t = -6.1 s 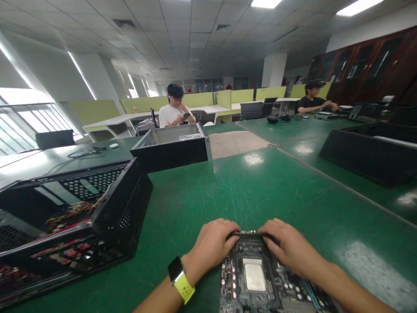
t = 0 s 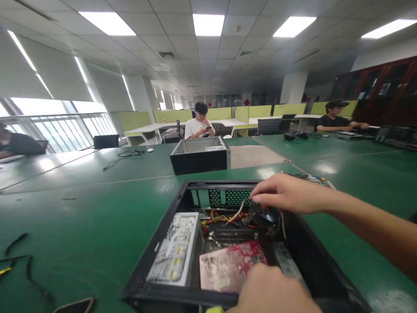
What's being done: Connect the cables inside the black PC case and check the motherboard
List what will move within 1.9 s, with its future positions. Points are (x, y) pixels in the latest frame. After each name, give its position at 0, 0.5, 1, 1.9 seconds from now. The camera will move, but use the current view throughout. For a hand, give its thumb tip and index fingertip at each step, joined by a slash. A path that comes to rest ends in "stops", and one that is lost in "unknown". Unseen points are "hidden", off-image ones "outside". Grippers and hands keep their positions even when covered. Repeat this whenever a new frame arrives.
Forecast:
bundle of red, yellow and black cables: (223, 218) (227, 223) (230, 226) (250, 224)

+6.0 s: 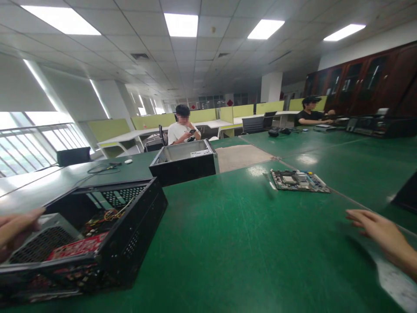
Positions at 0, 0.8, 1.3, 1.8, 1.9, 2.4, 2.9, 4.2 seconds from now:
black motherboard: (299, 181) (290, 191) (304, 294) (286, 297) (288, 300) (292, 300) (287, 300) hidden
green RAM stick: (269, 180) (269, 180) (264, 195) (266, 190) (264, 206) (254, 249) (255, 251) (279, 172)
right hand: (347, 211)/(343, 213) (300, 209)/(293, 206) (263, 203)/(269, 206) (271, 200)/(273, 198) (272, 215)/(273, 215) (270, 251)/(264, 251) (274, 275)/(265, 248) unknown

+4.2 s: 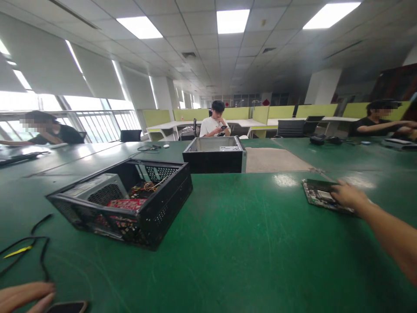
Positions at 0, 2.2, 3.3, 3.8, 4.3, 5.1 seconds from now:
black PC case with red card inside: (124, 202) (121, 198) (210, 261) (210, 261) (210, 261) (218, 282)
green RAM stick: (321, 185) (339, 193) (213, 281) (213, 281) (213, 281) outside

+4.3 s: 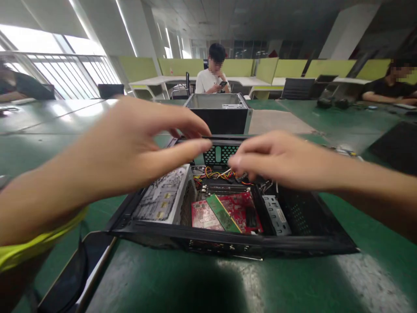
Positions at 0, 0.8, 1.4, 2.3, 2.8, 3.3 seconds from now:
black PC case with red card inside: (225, 202) (226, 217) (227, 214) (227, 214) (212, 201) (197, 189)
green RAM stick: (223, 215) (230, 237) (238, 208) hidden hidden hidden
bundle of red, yellow and black cables: (215, 175) (215, 175) (216, 179) (237, 180) (236, 180) hidden
right hand: (235, 165)/(238, 172) (219, 223)/(218, 213) (224, 190)/(231, 184) unknown

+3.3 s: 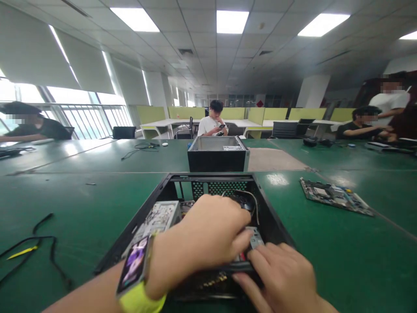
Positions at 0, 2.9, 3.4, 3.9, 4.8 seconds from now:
black motherboard: (334, 197) (334, 197) (336, 197) (332, 198) (312, 209)
black PC case with red card inside: (208, 235) (132, 187) (132, 187) (130, 186) (222, 239)
bundle of red, yellow and black cables: hidden (158, 175) (158, 175) (175, 184) (220, 209)
right hand: (244, 270)/(252, 269) (348, 221)/(330, 234) (313, 199)/(316, 194) unknown

